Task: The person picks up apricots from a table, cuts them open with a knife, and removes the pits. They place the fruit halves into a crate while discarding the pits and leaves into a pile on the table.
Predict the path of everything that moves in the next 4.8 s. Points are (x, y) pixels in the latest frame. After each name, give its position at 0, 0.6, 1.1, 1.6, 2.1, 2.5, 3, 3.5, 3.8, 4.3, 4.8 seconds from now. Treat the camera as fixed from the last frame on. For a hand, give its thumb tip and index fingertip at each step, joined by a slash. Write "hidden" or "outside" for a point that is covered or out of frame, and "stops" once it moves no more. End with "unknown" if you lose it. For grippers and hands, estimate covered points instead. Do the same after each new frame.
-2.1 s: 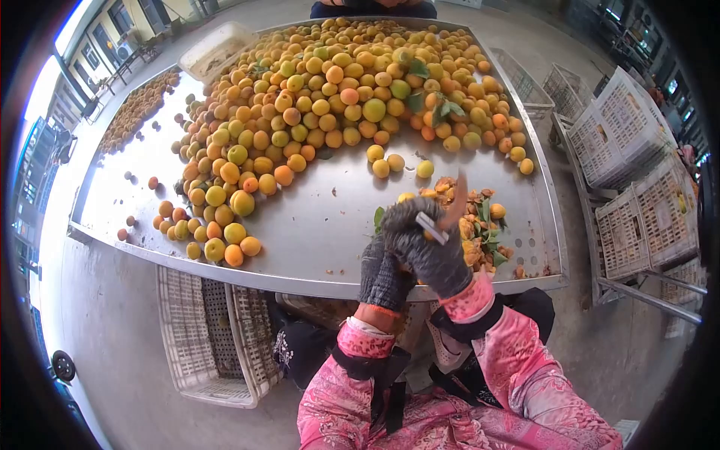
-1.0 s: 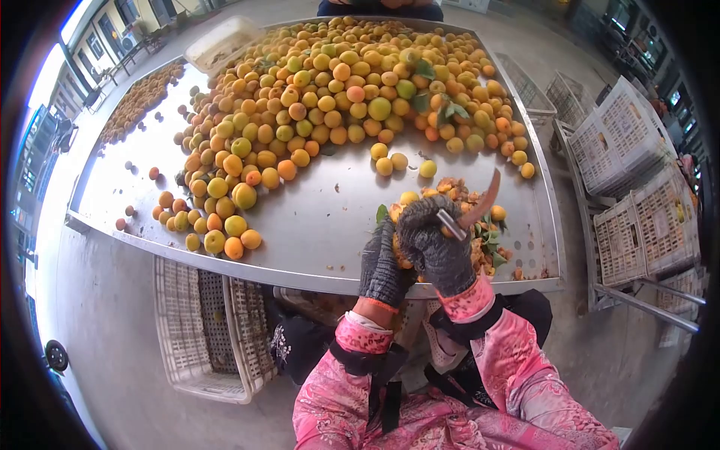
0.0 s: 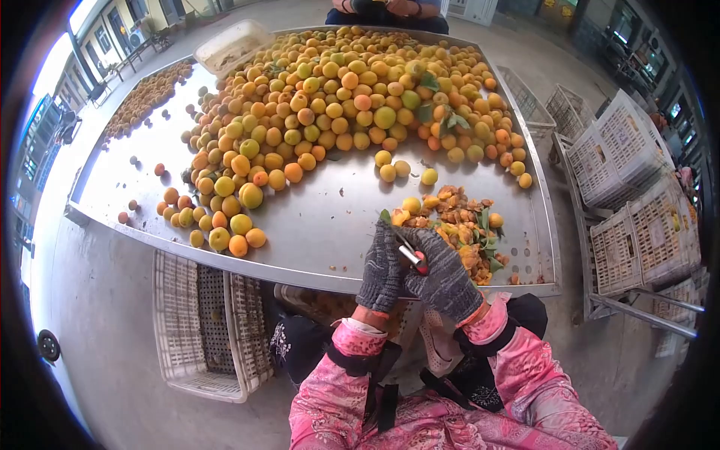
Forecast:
curved knife with red handle: (407, 252) (417, 243) (415, 244) (417, 262) (453, 224) (435, 239) (422, 258) (427, 260) (428, 260) (435, 235) (432, 228)
cut yellow-orange apricot: hidden (408, 255) (405, 252) (401, 249) (390, 242) (403, 249) (359, 313) hidden hidden hidden hidden
orange apricot: (238, 245) (238, 245) (238, 245) (238, 245) (238, 245) (238, 245) (238, 245) (238, 245) (244, 233) (362, 200) (389, 213)
left hand: (383, 227)/(405, 233) (393, 231)/(406, 225) (419, 244)/(410, 238) (384, 223)/(398, 224) (367, 221)/(393, 228) (385, 235)/(402, 233) (365, 312)/(354, 302) (251, 239)/(230, 238) (252, 238)/(237, 229) (351, 214)/(346, 182) (387, 222)/(381, 192)
right hand: (399, 274)/(401, 233) (411, 270)/(414, 231) (407, 273)/(407, 237) (401, 269)/(410, 246) (431, 237)/(438, 222) (419, 251)/(422, 237) (417, 271)/(419, 246) (421, 272)/(420, 247) (423, 272)/(421, 247) (432, 252)/(433, 234) (429, 258)/(424, 244)

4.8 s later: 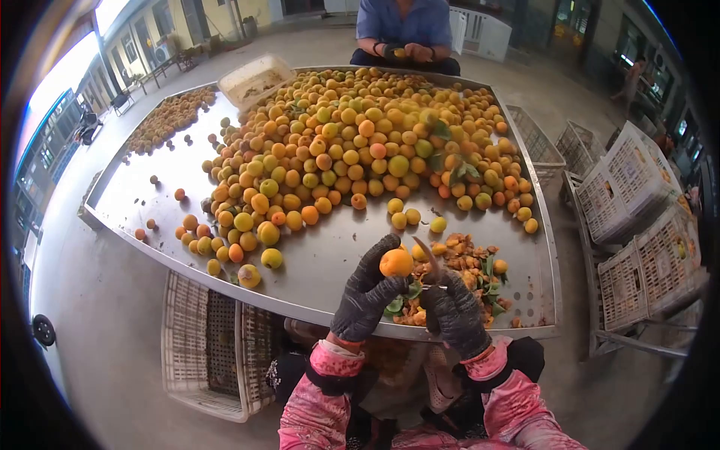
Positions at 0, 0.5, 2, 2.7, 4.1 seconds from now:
curved knife with red handle: (435, 277) (434, 285) (436, 284) (433, 289) (437, 313)
orange apricot: (396, 264) (410, 272) (418, 272) (422, 277) (375, 295)
left hand: (393, 273)/(390, 244) (407, 283)/(404, 254) (418, 274)/(419, 260) (423, 280)/(419, 270) (354, 270)/(360, 261)
right hand: (431, 304)/(427, 291) (430, 306)/(430, 292) (432, 305)/(427, 289) (433, 306)/(423, 296) (403, 326)/(415, 306)

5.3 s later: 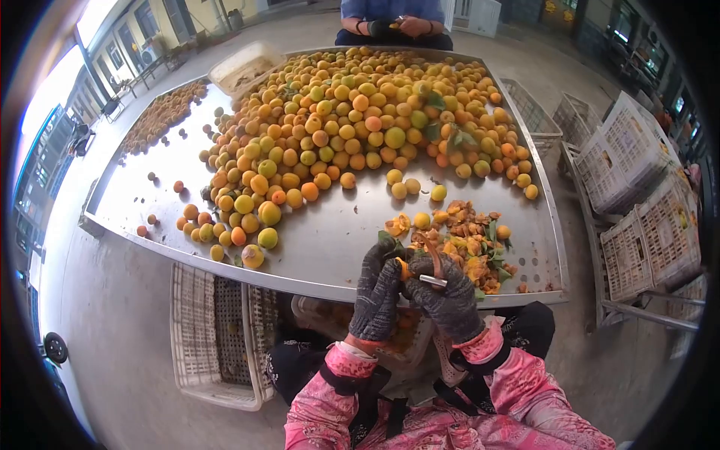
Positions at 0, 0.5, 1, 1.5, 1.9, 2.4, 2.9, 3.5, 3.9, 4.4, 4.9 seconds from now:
curved knife with red handle: (435, 278) (458, 251) (515, 215) (511, 216) (520, 202) (446, 236) (431, 247) (427, 257) (427, 256) (439, 252) (420, 267)
orange apricot: (403, 269) (408, 261) (432, 264) (438, 263) (425, 251) hidden hidden hidden hidden hidden hidden
yellow-orange apricot: (294, 198) (294, 198) (294, 198) (294, 198) (294, 198) (294, 198) (294, 198) (294, 193) (323, 211) (375, 232) (397, 254)
left hand: (395, 264)/(390, 242) (398, 250)/(410, 238) (444, 264)/(437, 249) (420, 243)/(438, 250) (415, 234)/(425, 233) (397, 258)/(398, 246) (324, 258)/(303, 243) (293, 213)/(297, 189) (322, 207)/(322, 202) (365, 235)/(377, 216) (395, 266)/(398, 235)
right hand: (411, 283)/(415, 268) (434, 258)/(433, 243) (489, 209)/(492, 195) (484, 210)/(485, 201) (497, 198)/(495, 193) (433, 253)/(437, 243) (426, 262)/(434, 244) (427, 273)/(434, 253) (427, 271)/(429, 257) (437, 273)/(432, 262) (423, 291)/(424, 273)

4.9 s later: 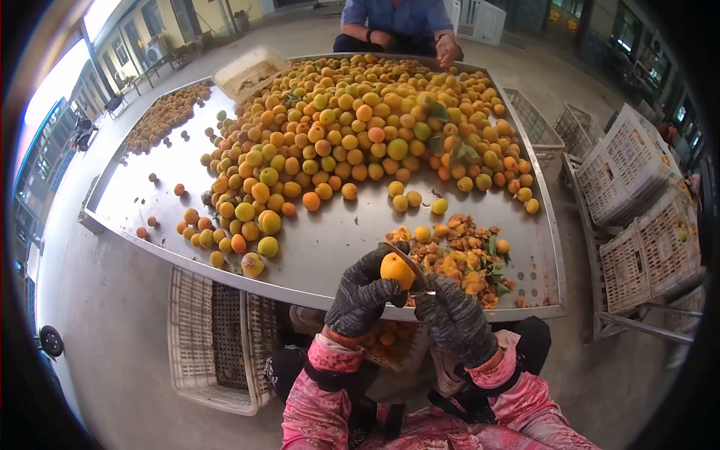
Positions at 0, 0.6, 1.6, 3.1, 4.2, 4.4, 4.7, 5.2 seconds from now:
curved knife with red handle: (420, 283) (426, 280) (439, 268) (429, 271) stops
yellow-orange apricot: (397, 270) (410, 286) (422, 269) (409, 262) (418, 258) (419, 259) (421, 262) (414, 268)
left hand: (394, 283)/(398, 251) (413, 303)/(414, 271) (428, 275)/(423, 249) (422, 267)/(423, 257) (418, 266)/(419, 251) (420, 264)/(418, 243) (418, 272)/(428, 261) (426, 276)/(424, 262)
right hand: (421, 308)/(423, 290) (440, 312)/(430, 297) (440, 305)/(437, 286) (429, 305)/(426, 280) (441, 300)/(432, 283) (438, 303)/(431, 288) stops

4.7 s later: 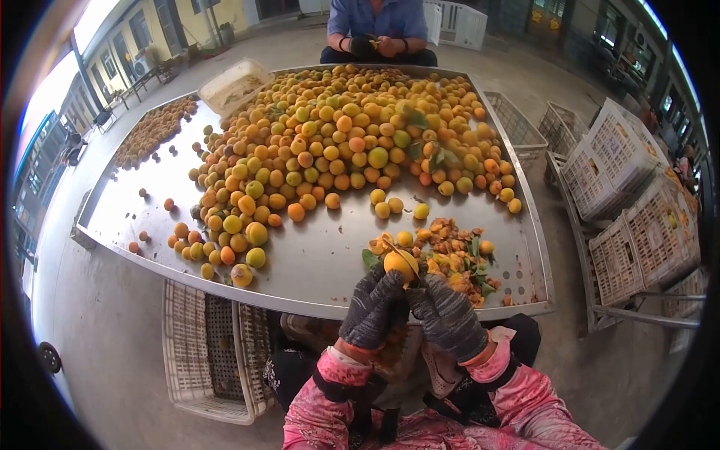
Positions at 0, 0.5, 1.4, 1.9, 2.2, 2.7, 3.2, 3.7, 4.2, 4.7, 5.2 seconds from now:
curved knife with red handle: (415, 279) (412, 276) (461, 275) (425, 267) (427, 269) (426, 263) (438, 274) (389, 315) (485, 243) (520, 218) (512, 238)
yellow-orange apricot: (401, 265) (394, 272) (396, 276) (400, 276) (410, 278) (413, 279) (414, 280) (336, 260) (387, 269) (434, 289) (435, 289)
left hand: (397, 274)/(407, 264) (405, 278)/(404, 265) (395, 275)/(403, 277) (411, 283)/(420, 277) (414, 282)/(410, 268) (416, 289)/(422, 275) (393, 264)/(410, 263) (316, 253)/(339, 246) (367, 256)/(392, 254) (432, 287)/(433, 269) (419, 269)/(439, 272)
right hand: (417, 301)/(414, 284) (413, 303)/(404, 288) (435, 302)/(438, 270) (408, 307)/(415, 260) (408, 307)/(420, 263) (418, 306)/(423, 261) (412, 301)/(424, 274) (378, 337)/(387, 311) (457, 256)/(453, 245) (486, 224)/(481, 211) (474, 239)/(471, 224)

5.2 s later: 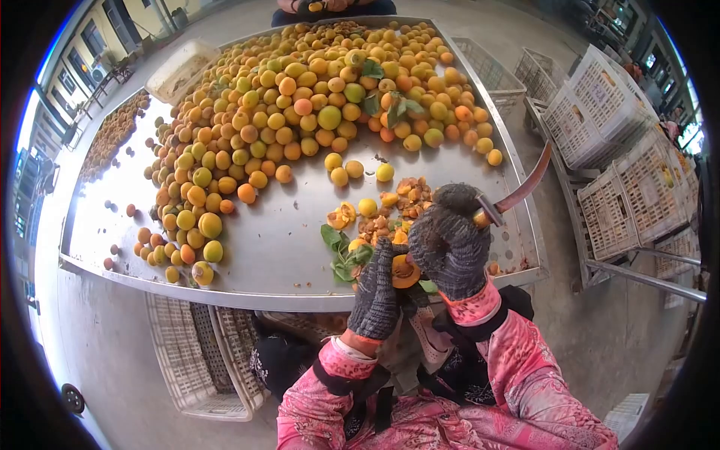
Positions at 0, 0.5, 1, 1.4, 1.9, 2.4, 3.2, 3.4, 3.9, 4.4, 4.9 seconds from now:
curved knife with red handle: (494, 209) (494, 216) (483, 224) (501, 208) (520, 211) (502, 203) (485, 208) (489, 211) (469, 197) (424, 303) (443, 227)
yellow-orange apricot: (404, 270) (402, 276) (403, 277) (411, 267) (406, 263) (401, 269) (407, 270) (404, 271) (410, 275) (396, 266) (383, 257)
left hand: (382, 248)/(407, 248) (380, 244)/(407, 261) (401, 271)/(390, 241) (396, 254)/(405, 244) (384, 249)/(410, 248) (403, 259)/(399, 248) (395, 257)/(399, 245) (410, 278)/(393, 248) (414, 283)/(404, 247) (410, 279)/(410, 256) (395, 265)/(374, 236)
right hand: (442, 214)/(438, 192) (432, 231)/(433, 210) (422, 234)/(431, 215) (450, 216)/(449, 197) (463, 217)/(465, 194) (449, 212)/(451, 202) (441, 208)/(439, 193) (456, 209)/(452, 192) (442, 206)/(433, 191) (390, 292)/(378, 276) (413, 233)/(413, 213)

